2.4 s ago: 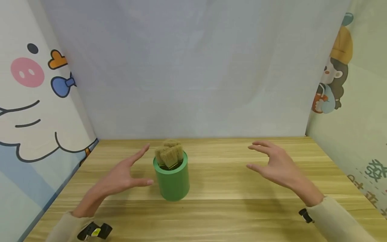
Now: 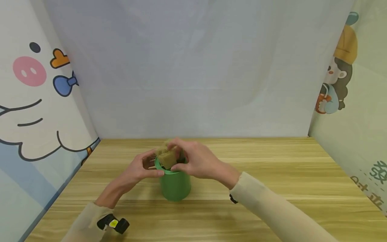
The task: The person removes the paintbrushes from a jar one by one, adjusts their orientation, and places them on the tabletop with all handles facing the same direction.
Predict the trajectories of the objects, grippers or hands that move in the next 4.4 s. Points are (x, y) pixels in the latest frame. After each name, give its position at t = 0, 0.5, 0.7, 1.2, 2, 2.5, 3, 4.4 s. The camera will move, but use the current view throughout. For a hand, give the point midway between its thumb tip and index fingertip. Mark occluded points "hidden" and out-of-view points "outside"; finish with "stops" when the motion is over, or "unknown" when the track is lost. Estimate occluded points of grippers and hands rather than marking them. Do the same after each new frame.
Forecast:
orange-handled paintbrush: (169, 162) (168, 162) (168, 162) (172, 160) (177, 142) (190, 136) (208, 155) (212, 186)
right hand: (169, 158) (167, 159) (167, 158) (168, 150) (177, 124) (190, 114) (205, 131) (207, 160)

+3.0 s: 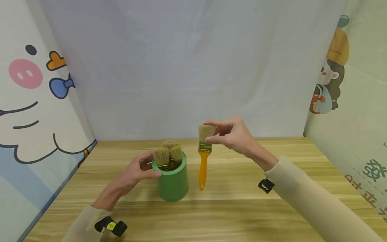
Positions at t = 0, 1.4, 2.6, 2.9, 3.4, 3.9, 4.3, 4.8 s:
orange-handled paintbrush: (204, 155) (209, 186) (209, 192) stops
right hand: (202, 132) (204, 161) (204, 167) (204, 168) (205, 169) (204, 169) (204, 169) (203, 159)

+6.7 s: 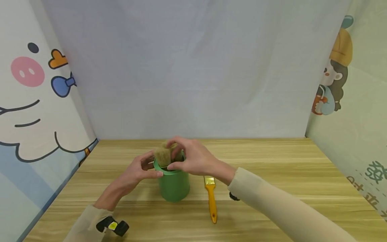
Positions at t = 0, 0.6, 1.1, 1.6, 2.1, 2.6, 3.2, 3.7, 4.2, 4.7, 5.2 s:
orange-handled paintbrush: (164, 159) (164, 159) (163, 159) (165, 158) (167, 157) (171, 150) (175, 141) (182, 129) (194, 134) (208, 150) (220, 166)
right hand: (166, 156) (163, 156) (163, 155) (164, 154) (164, 147) (167, 135) (172, 121) (181, 106) (193, 111) (205, 128) (215, 142)

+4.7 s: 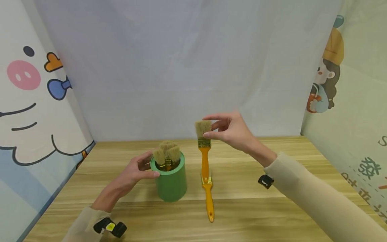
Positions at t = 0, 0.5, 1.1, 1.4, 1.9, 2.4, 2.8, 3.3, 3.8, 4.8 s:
orange-handled paintbrush: (204, 150) (216, 165) (223, 179) (225, 184) (225, 190) stops
right hand: (200, 128) (211, 142) (218, 153) (219, 157) (219, 163) stops

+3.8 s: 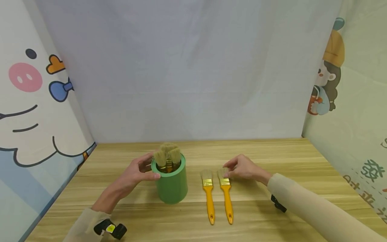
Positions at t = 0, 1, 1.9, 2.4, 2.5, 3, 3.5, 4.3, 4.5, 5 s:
narrow orange-handled paintbrush: (175, 158) (175, 158) (175, 158) (175, 158) (175, 158) (172, 160) (169, 161) (167, 161) (166, 160) (169, 157)
right hand: (219, 169) (219, 167) (190, 154) (178, 152) (177, 152) (171, 157) (166, 159) (164, 158) (164, 156) (165, 146)

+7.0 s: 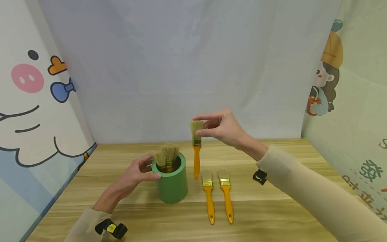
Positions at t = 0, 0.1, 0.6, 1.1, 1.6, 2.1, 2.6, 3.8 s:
narrow orange-handled paintbrush: (197, 149) (198, 152) (208, 165) (223, 174) (239, 182) (242, 189) (242, 192) (243, 193)
right hand: (192, 127) (195, 130) (203, 143) (217, 150) (231, 156) (233, 163) (232, 167) (232, 169)

